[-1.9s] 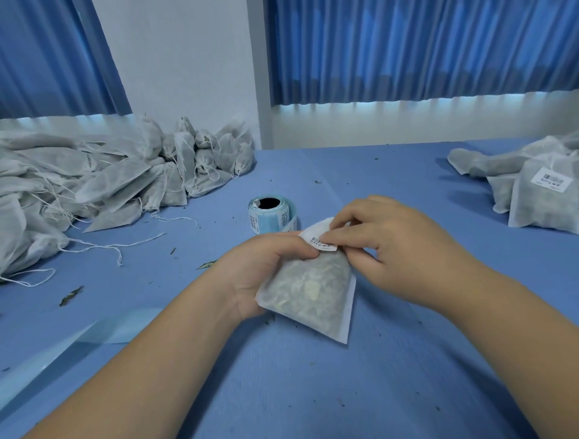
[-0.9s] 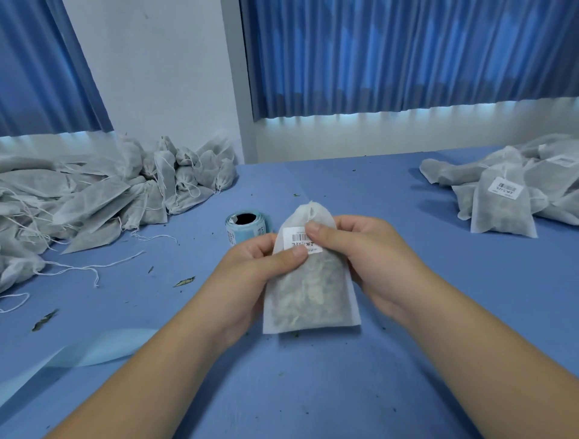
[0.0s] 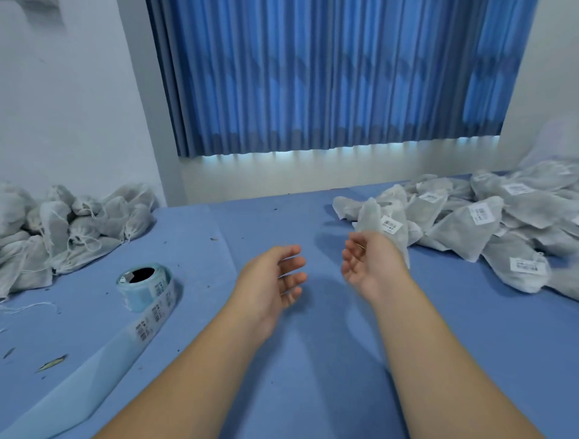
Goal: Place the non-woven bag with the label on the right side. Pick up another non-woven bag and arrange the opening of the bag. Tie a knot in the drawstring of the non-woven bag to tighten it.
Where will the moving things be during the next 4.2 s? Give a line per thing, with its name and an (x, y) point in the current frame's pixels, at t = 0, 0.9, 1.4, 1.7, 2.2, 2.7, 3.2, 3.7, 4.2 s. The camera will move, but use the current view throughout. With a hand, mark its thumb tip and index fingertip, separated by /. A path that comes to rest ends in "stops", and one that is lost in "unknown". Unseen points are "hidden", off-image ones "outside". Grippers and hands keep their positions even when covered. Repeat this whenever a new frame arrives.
filled white non-woven bag: (369, 219) hidden hidden hidden (336, 241) stops
filled white non-woven bag: outside outside outside outside (70, 244) (123, 254) (103, 301) (118, 368) (98, 411)
left hand: (292, 250)/(303, 251) outside outside outside (52, 239)/(69, 223) (132, 253)/(122, 257) (81, 256)/(105, 235) (178, 264)/(176, 274) (170, 284)/(173, 305)
right hand: (348, 241)/(347, 239) (112, 302)/(115, 293) (112, 300)/(121, 294) (108, 299)/(119, 296) (110, 271)/(107, 284) (146, 248)/(110, 263) (155, 257)/(140, 273) (177, 237)/(178, 249) (192, 256)/(195, 264)

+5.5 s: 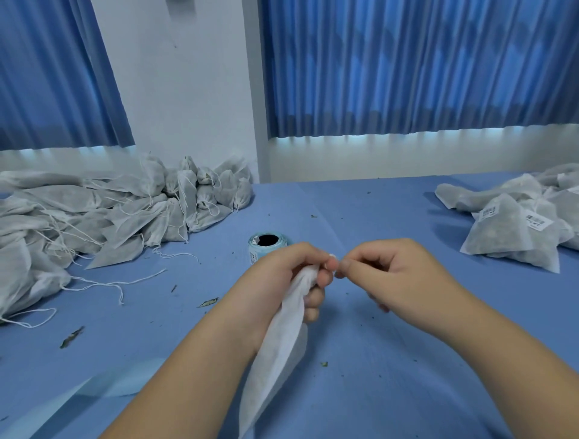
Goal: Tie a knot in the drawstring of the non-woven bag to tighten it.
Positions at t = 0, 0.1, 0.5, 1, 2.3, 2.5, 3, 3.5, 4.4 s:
filled white non-woven bag: (279, 344) (278, 345) (284, 347) (287, 353) (295, 365) (297, 366) (292, 369) (295, 364) (297, 361)
left hand: (332, 263)/(335, 272) (328, 259)/(329, 268) (335, 267)/(335, 275) (342, 278)/(342, 288) (352, 280)/(351, 293) (353, 282)/(351, 291) (348, 281)/(345, 289) (351, 272)/(350, 289) (337, 256)/(340, 267)
right hand: (338, 265)/(337, 282) (341, 262)/(337, 274) (345, 255)/(345, 266) (350, 279)/(341, 284) (352, 284)/(342, 292) (353, 284)/(344, 292) (354, 289)/(346, 297) (346, 272)/(351, 280) (340, 268)/(331, 274)

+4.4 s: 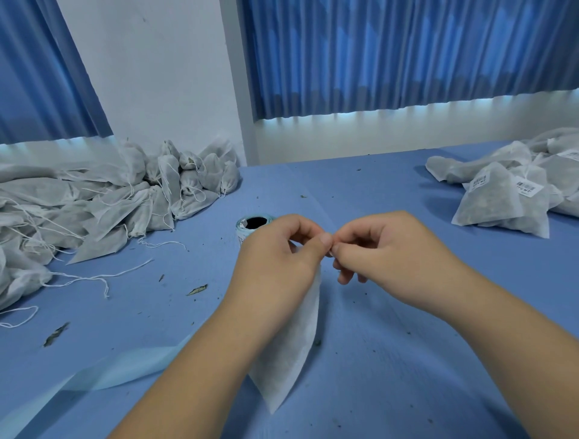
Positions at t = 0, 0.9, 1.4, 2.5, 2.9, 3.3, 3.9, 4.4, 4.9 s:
filled white non-woven bag: (288, 342) (277, 342) (277, 344) (271, 341) (273, 339) (275, 342) (275, 344) (277, 347) (275, 351)
left hand: (325, 233)/(329, 244) (321, 242)/(331, 259) (322, 247)/(330, 252) (334, 248)/(326, 267) (331, 244)/(322, 264) (331, 242)/(330, 257) (337, 244)/(338, 263) (317, 233)/(318, 249) (320, 234)/(321, 249)
right hand: (328, 245)/(319, 252) (334, 260)/(333, 267) (333, 260)/(332, 266) (330, 250)/(333, 260) (332, 248)/(334, 249) (329, 246)/(329, 259) (348, 223)/(361, 227) (365, 247)/(374, 243) (363, 233)/(376, 238)

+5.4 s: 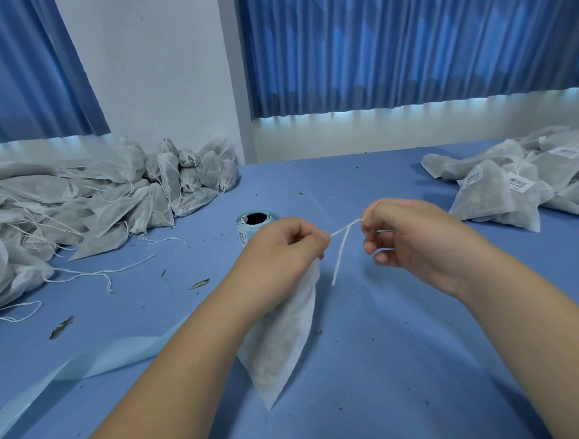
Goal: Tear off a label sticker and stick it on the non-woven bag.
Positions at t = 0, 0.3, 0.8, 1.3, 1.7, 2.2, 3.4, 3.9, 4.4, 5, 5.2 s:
filled white non-woven bag: (280, 330) (327, 327) (323, 283) (323, 279) (290, 272) (224, 339) (229, 353) (233, 340) (249, 371) (230, 376) (225, 356)
white barcode label sticker: hidden hidden hidden hidden hidden (267, 262) (277, 274) (271, 249) (225, 276) (223, 311) (219, 302)
left hand: (327, 232)/(326, 248) (349, 291)/(343, 310) (329, 234)/(320, 256) (332, 242)/(332, 252) (286, 240)/(266, 250) (205, 292)/(188, 314) (212, 308)/(192, 330) (216, 289)/(223, 292) (244, 321)/(259, 325) (219, 309)/(250, 312) (203, 314)/(218, 313)
right hand: (362, 226)/(365, 232) (381, 206)/(385, 210) (333, 249)/(333, 254) (338, 242)/(326, 252) (347, 234)/(330, 238) (296, 275)/(282, 254) (287, 269)/(273, 251) (281, 254)/(267, 242) (244, 272)/(228, 278) (243, 299)/(220, 307) (269, 292)/(208, 301)

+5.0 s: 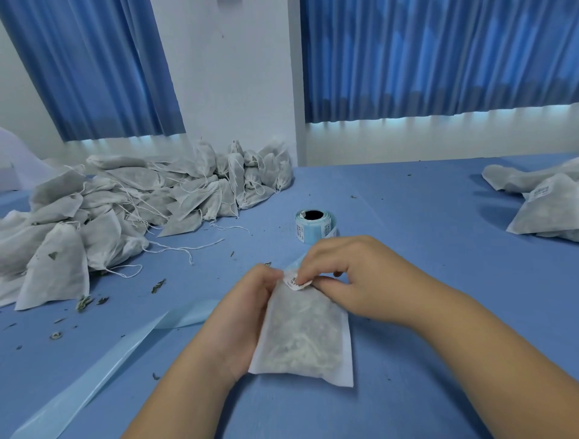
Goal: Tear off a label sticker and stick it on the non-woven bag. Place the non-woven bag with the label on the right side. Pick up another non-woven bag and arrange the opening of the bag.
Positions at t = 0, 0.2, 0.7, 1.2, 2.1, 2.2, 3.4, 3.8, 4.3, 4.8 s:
filled white non-woven bag: (304, 329) (298, 316) (304, 306) (343, 311) outside outside hidden hidden hidden hidden
white barcode label sticker: (297, 281) (293, 274) (301, 275) (325, 279) outside outside hidden hidden hidden hidden
filled white non-woven bag: (211, 204) (211, 204) (211, 204) (211, 204) hidden hidden (214, 194) (215, 194) (282, 188) (355, 175)
left hand: (292, 281)/(316, 287) (274, 286)/(289, 285) (288, 262)/(307, 268) (324, 261)/(332, 263) (489, 202)/(501, 207) (490, 203)/(501, 207) (222, 225)/(219, 218) (215, 215)/(213, 223) (258, 169)/(271, 165) (342, 167)/(356, 143)
right hand: (309, 277)/(290, 280) (330, 275)/(281, 274) (289, 293)/(290, 278) (314, 258)/(324, 279) outside outside (306, 220)/(305, 223) (305, 221)/(304, 222) (315, 204)/(319, 196) (365, 169)/(361, 185)

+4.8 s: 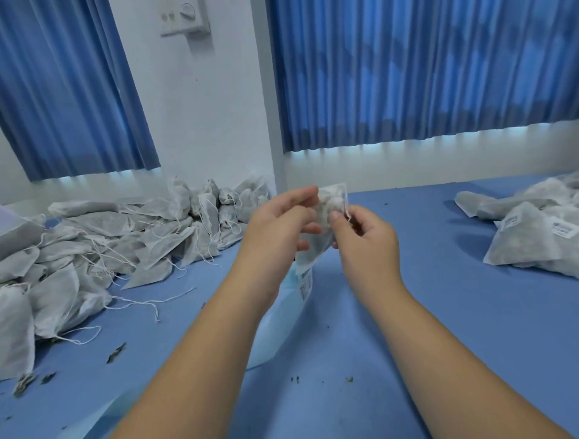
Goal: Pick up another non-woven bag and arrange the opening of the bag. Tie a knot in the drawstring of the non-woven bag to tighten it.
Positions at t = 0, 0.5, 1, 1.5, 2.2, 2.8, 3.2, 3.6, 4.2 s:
filled white non-woven bag: (321, 224) (330, 277) (378, 323) (330, 362) (327, 365) (321, 381) (314, 386) (316, 387) (311, 391)
left hand: (308, 215)/(321, 190) (327, 235)/(302, 204) (373, 273)/(379, 250) (386, 261)/(385, 286) (356, 269)/(377, 282) (359, 291)/(366, 311) (347, 284)/(346, 294) (339, 283)/(337, 288) (347, 290)/(350, 306)
right hand: (334, 214)/(331, 230) (336, 210)/(340, 241) (356, 216)/(362, 250) (378, 235)/(387, 251) (354, 265)/(364, 281) (360, 271)/(365, 286) (348, 284)/(346, 297) (346, 284)/(347, 297) (358, 297)/(359, 305)

